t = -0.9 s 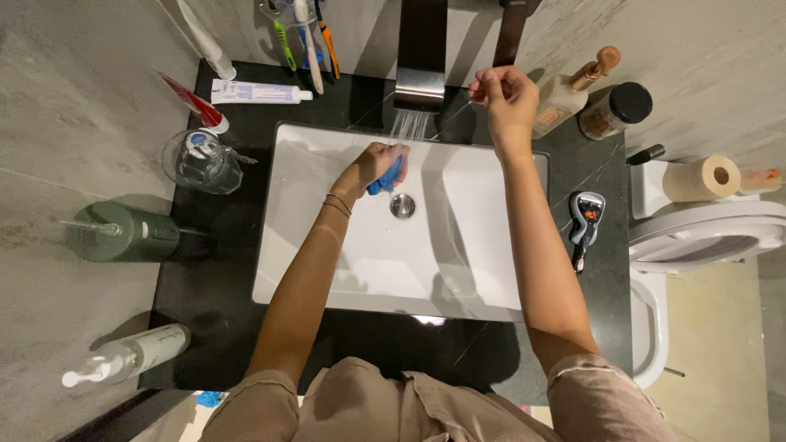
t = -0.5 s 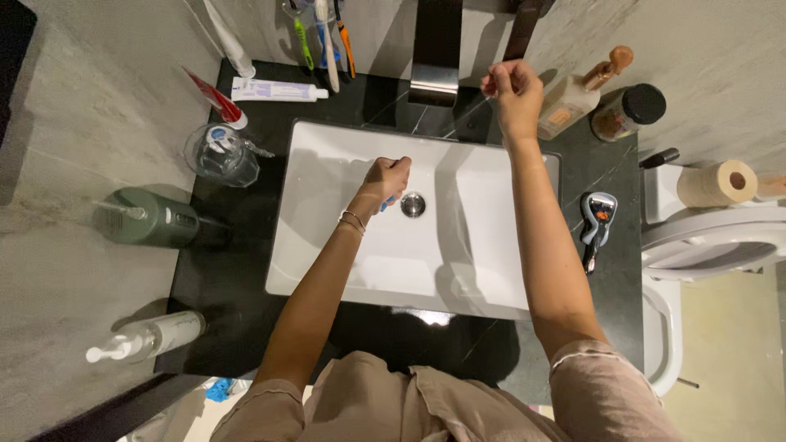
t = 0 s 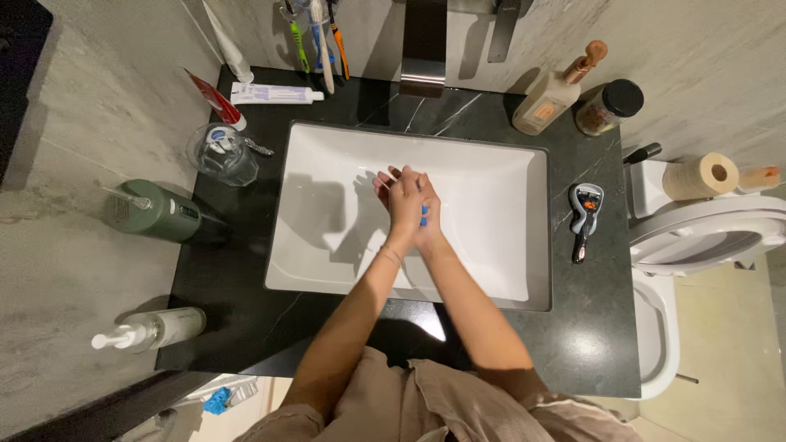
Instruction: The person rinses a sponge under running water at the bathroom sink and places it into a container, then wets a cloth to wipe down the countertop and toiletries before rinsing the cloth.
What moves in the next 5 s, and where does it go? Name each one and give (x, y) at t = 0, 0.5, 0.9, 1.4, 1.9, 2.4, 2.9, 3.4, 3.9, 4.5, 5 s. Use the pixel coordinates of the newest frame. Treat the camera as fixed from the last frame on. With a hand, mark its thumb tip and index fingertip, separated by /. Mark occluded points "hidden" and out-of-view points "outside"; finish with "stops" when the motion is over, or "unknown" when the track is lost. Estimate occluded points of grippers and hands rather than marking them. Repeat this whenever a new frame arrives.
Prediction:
blue cloth: (424, 215) hidden hidden hidden (401, 212) (419, 217) (425, 223) (409, 214) (443, 209) (423, 19) (407, 11)
left hand: (409, 169)/(421, 188) (408, 190)/(398, 166) (359, 184)/(351, 174) (348, 181)/(346, 174) (390, 196)/(406, 201) (407, 228)/(411, 201) (416, 222)/(416, 211) (374, 189)/(388, 197) (400, 206)/(403, 192) (331, 78)/(377, 49) (329, 90)/(350, 68)
right hand: (421, 172)/(395, 170) (422, 192)/(399, 181) (419, 176)/(414, 209) (413, 163)/(403, 202) (413, 200)/(400, 187) (446, 212)/(440, 203) (455, 204)/(445, 190) (447, 225)/(432, 230) (500, 192)/(481, 193) (424, 54)/(413, 29) (392, 43)/(396, 9)

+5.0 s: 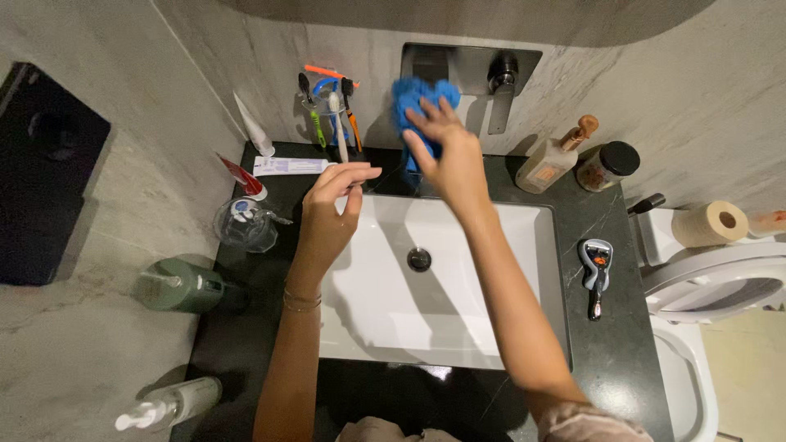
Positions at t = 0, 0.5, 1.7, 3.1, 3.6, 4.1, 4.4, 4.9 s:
blue cloth: (421, 113) (496, 105) (444, 311) (446, 301) (453, 314) (446, 308) (454, 328) (449, 311)
left hand: (356, 186)/(374, 167) (375, 198)/(390, 189) (405, 275)/(402, 307) (383, 313)/(385, 297) (404, 298)/(403, 295) (389, 287)/(401, 292) (393, 338)/(399, 300) (437, 329)/(434, 320)
right hand: (409, 139)/(412, 111) (516, 137)/(518, 104) (493, 299)/(475, 300) (505, 324)/(521, 278) (505, 315)/(522, 269) (511, 294)/(505, 279) (484, 314)/(470, 300) (498, 277)/(491, 263)

